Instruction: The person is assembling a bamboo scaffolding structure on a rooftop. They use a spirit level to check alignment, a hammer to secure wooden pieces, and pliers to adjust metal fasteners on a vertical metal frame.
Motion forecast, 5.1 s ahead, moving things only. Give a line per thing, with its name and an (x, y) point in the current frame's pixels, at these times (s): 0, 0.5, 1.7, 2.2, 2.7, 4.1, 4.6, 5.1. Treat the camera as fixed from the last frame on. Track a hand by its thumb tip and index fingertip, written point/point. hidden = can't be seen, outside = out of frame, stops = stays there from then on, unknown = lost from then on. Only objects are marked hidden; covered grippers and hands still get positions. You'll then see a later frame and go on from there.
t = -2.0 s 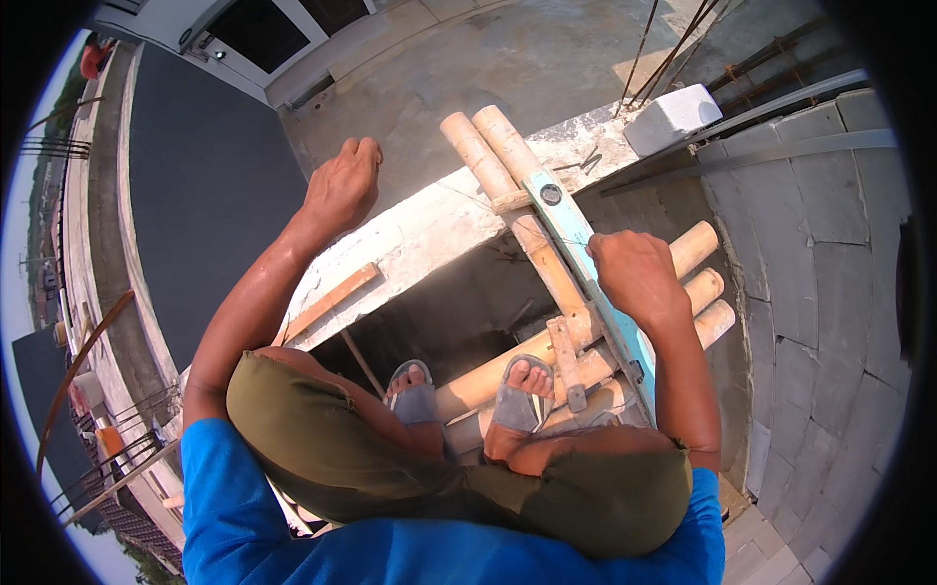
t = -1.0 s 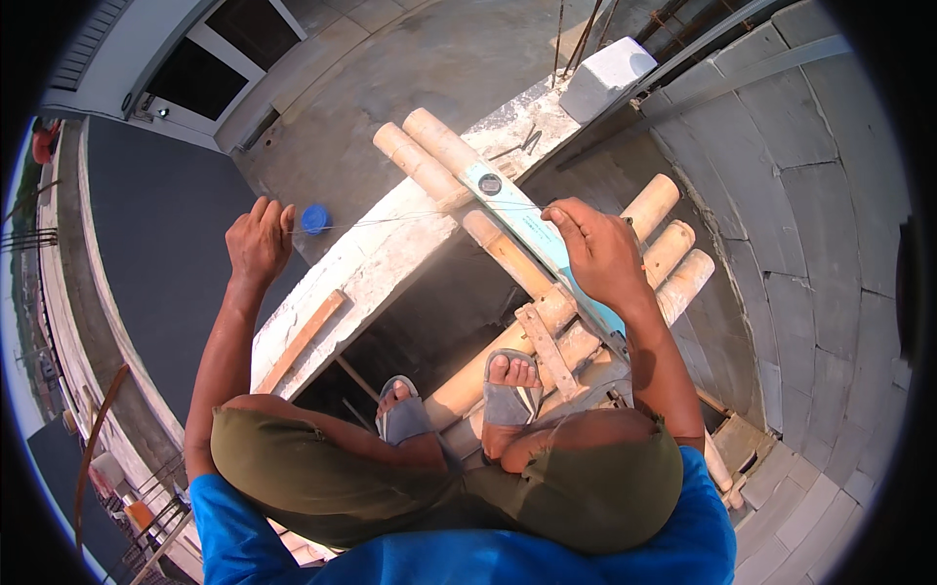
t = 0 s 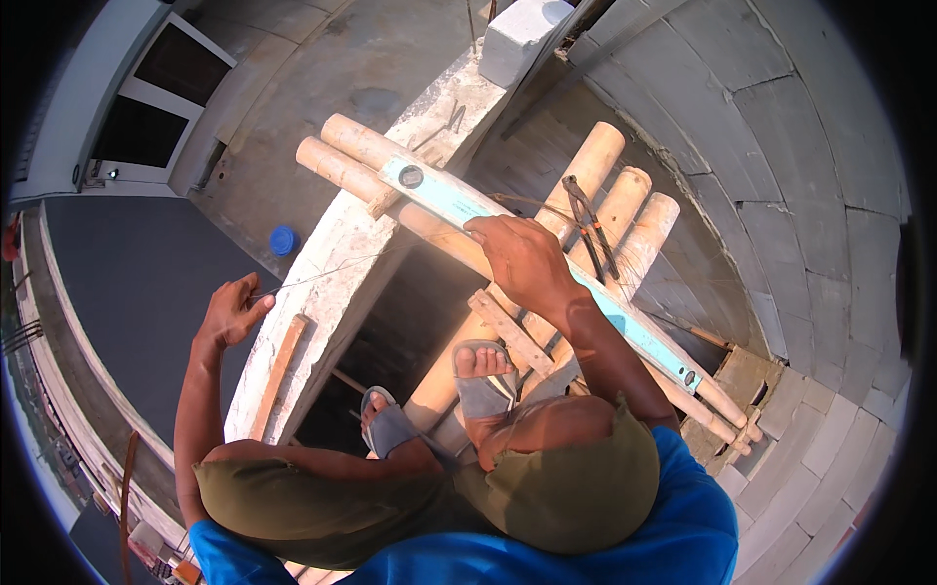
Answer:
turquoise spirit level: (574, 278) (574, 278) (574, 278) (574, 278) (574, 278) (609, 294) (561, 276) (530, 247)
black-handled pliers: (589, 224) (589, 224) (630, 204) (747, 173) (515, 274) (748, 382) (736, 382) (759, 389)
thin tie wire: (366, 259) (364, 327) (269, 264) (281, 255) (344, 238) hidden hidden hidden
left hand: (275, 291)/(249, 305) (258, 264)/(231, 284) (199, 271)/(186, 297) (185, 272)/(175, 301) (231, 253)/(213, 283) (530, 291)/(519, 281) (583, 321)/(613, 293) (566, 285)/(596, 270)
right hand: (487, 240)/(476, 227) (493, 325)/(491, 335) (633, 180)/(633, 182) (720, 141)/(742, 151) (478, 251)/(460, 215) (757, 334)/(747, 352) (736, 342)/(729, 354) (779, 336)/(772, 345)

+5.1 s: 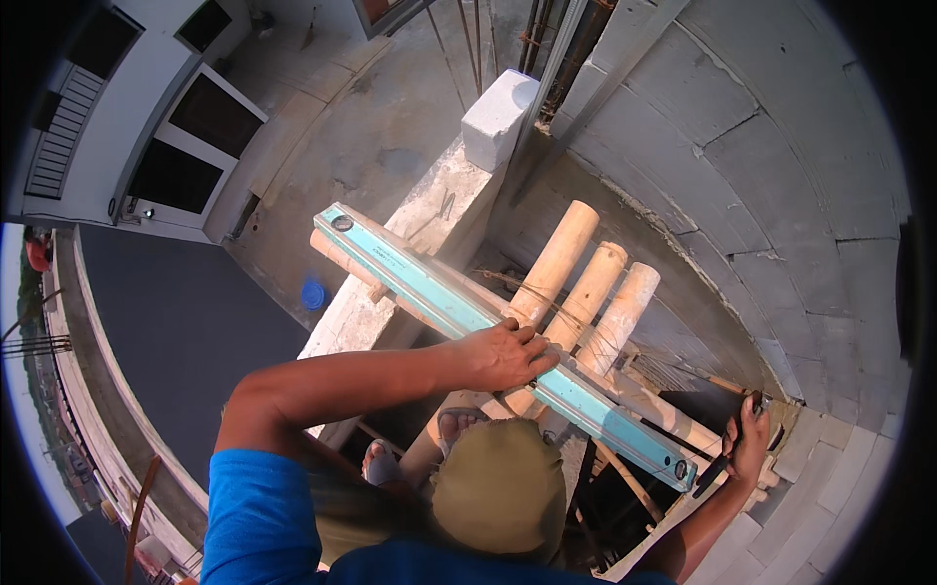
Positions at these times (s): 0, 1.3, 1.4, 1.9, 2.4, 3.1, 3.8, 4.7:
turquoise spirit level: (490, 333) (274, 29) (301, 15) outside hidden hidden hidden hidden
black-handled pliers: (728, 453) (776, 268) (772, 260) (833, 319) hidden hidden hidden hidden
left hand: (523, 365)/(552, 351) (327, 46)/(331, 18) (350, 23)/outside outside unknown
right hand: (751, 399)/(745, 408) (819, 195)/(806, 226) (817, 182)/(806, 218) (860, 205)/(855, 258) unknown

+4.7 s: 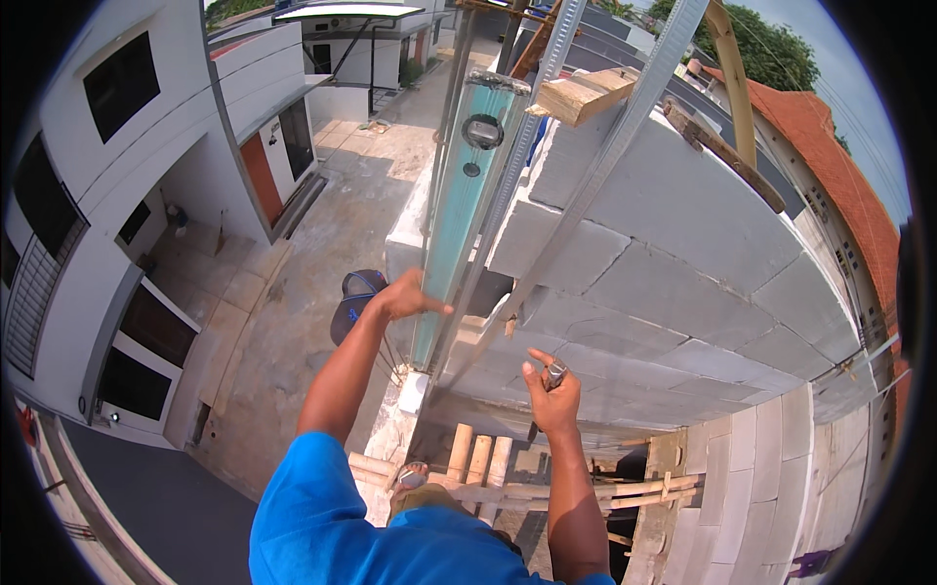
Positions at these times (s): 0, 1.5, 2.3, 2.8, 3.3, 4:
turquoise spirit level: (445, 263) (450, 271) (456, 276) (450, 304) (450, 287) (444, 279)
black-handled pliers: (546, 395) (498, 276) (505, 284) (496, 308) (495, 289) (554, 263)
thin tie wire: hidden hidden (564, 186) hidden hidden (644, 157)
left hand: (449, 313)/(454, 289) (450, 322)/(457, 294) (556, 118)/(572, 50) unknown
right hand: (527, 365)/(532, 352) (476, 232)/(478, 229) (487, 235)/(496, 227) (479, 227)/(485, 226) (469, 231)/(479, 225) (557, 182)/(554, 194)

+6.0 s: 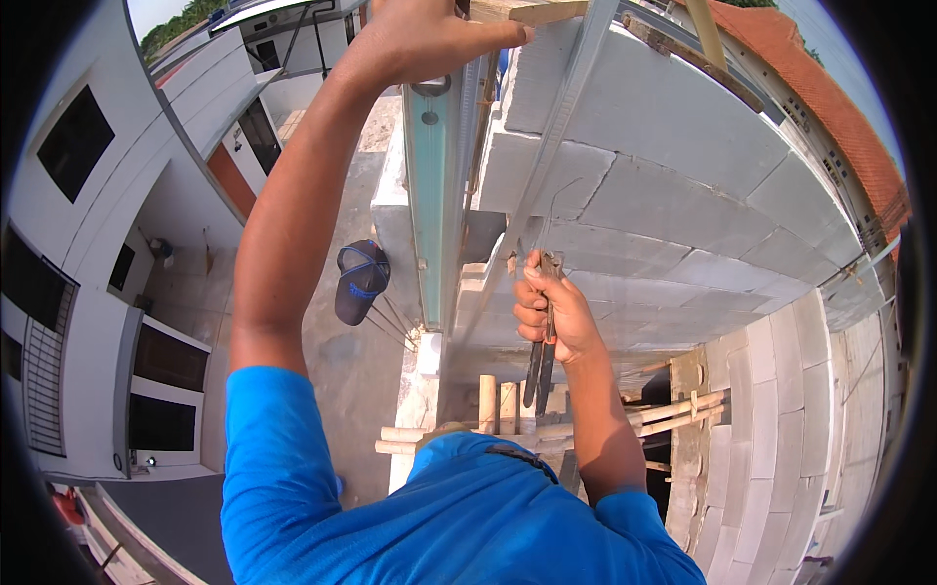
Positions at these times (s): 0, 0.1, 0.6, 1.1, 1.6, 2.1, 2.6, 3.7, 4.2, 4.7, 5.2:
black-handled pliers: (545, 329) (533, 382) (580, 357) (542, 401) (541, 405) (540, 403) (559, 398) (639, 45) (611, 87) (599, 132) (607, 119)
thin tie wire: (562, 193) (550, 266) hidden hidden hidden hidden hidden hidden (535, 16) (574, 27) (558, 2)
left hand: (523, 31)/(485, 10) (521, 32)/(469, 10) (514, 36)/(466, 5) (521, 25)/(462, 10) (523, 21)/(480, 8) (519, 25)/(472, 18) (511, 38)/(472, 1) (532, 49)/(484, 0) (538, 54)/(457, 17) (521, 42)/(456, 12) (521, 44)/(457, 9)
right hand: (535, 258)/(537, 262) (518, 328)/(521, 326) (590, 291)/(581, 297) (540, 346)/(526, 346) (539, 352)/(533, 355) (531, 361)/(535, 361) (574, 337)/(564, 354) outside outside (601, 41)/(589, 58) (584, 34)/(576, 31)

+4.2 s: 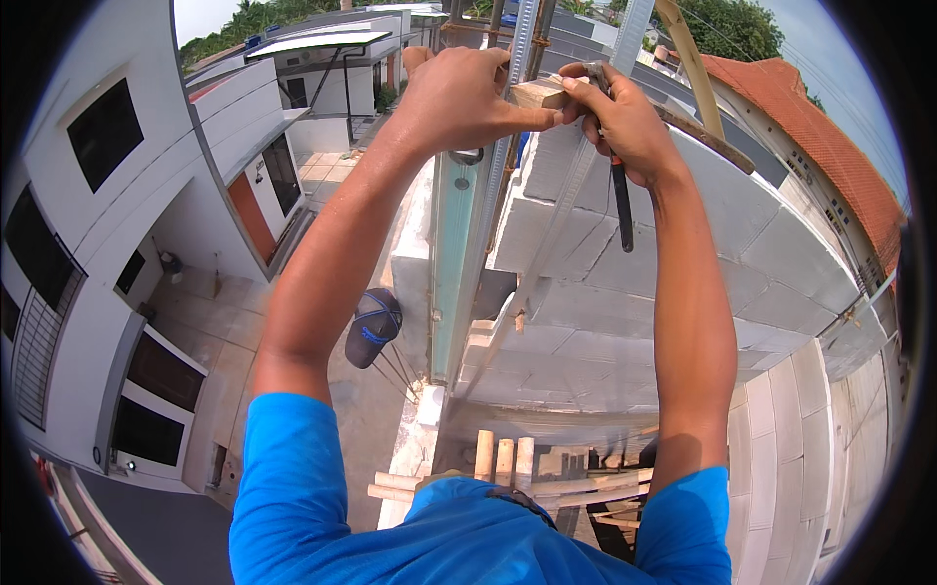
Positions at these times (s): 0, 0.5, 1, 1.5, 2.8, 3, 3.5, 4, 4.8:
black-handled pliers: (616, 164) (604, 203) (612, 192) (594, 175) (611, 205) (604, 193) (606, 164) (611, 165) (619, 198)
thin tie wire: (556, 99) (588, 108) (576, 86) (559, 85) (576, 89) (563, 87) (535, 90) (534, 92) (571, 89)
left hand: (558, 134)/(492, 94) (544, 123)/(491, 90) (544, 124)/(491, 87) (536, 124)/(488, 47) (540, 128)/(478, 66) (516, 126)/(465, 76) (445, 135)/(443, 113) (475, 122)/(467, 93) (542, 123)/(480, 73)
right hand: (570, 82)/(565, 82) (610, 121)/(600, 136) (596, 116)/(589, 113) (576, 91)/(572, 95) (608, 118)/(603, 118) (596, 106)/(591, 106) (574, 85)/(568, 82) (574, 85)/(569, 82) (598, 115)/(592, 109)

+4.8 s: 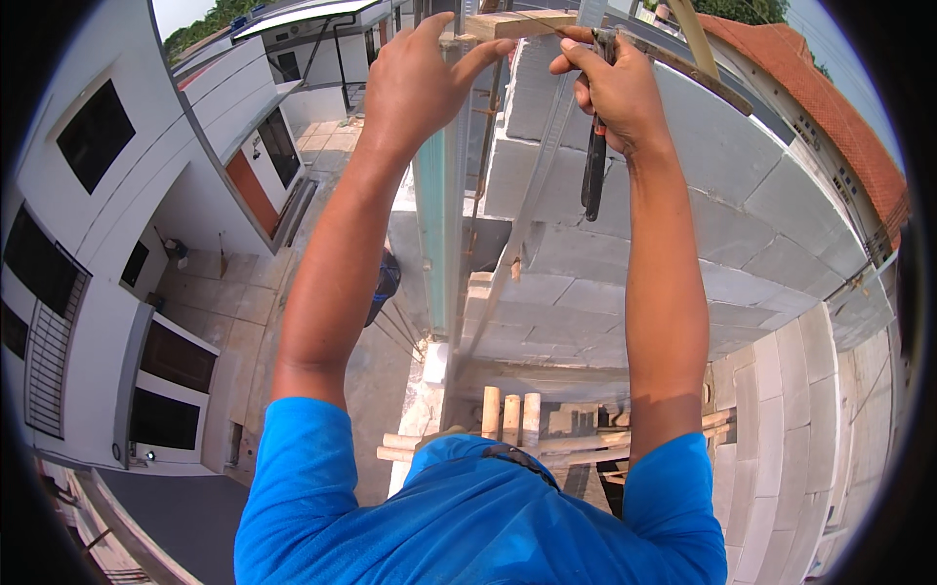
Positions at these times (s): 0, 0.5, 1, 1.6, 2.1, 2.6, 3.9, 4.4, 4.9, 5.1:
black-handled pliers: (599, 129) (579, 130) (557, 115) (542, 134) (543, 142) (571, 131) (583, 108) (589, 108) (605, 113) (607, 112)
thin tie wire: (536, 22) (531, 20) (499, 32) (507, 57) (514, 49) (522, 50) (527, 34) stops
left hand: (508, 57)/(442, 16) (507, 58)/(435, 31) (454, 83)/(440, 66) (487, 88)/(479, 73) (493, 86)/(482, 71) (518, 73)/(495, 62) (518, 49)/(541, 71) (532, 29)/(543, 92) (528, 32)/(557, 84) (518, 30)/(563, 52)
right hand: (566, 44)/(562, 40) (556, 37)/(554, 40) (537, 21)/(533, 23) (537, 32)/(535, 29) (530, 48)/(528, 44) (539, 55)/(533, 47) (541, 25)/(534, 19) stops

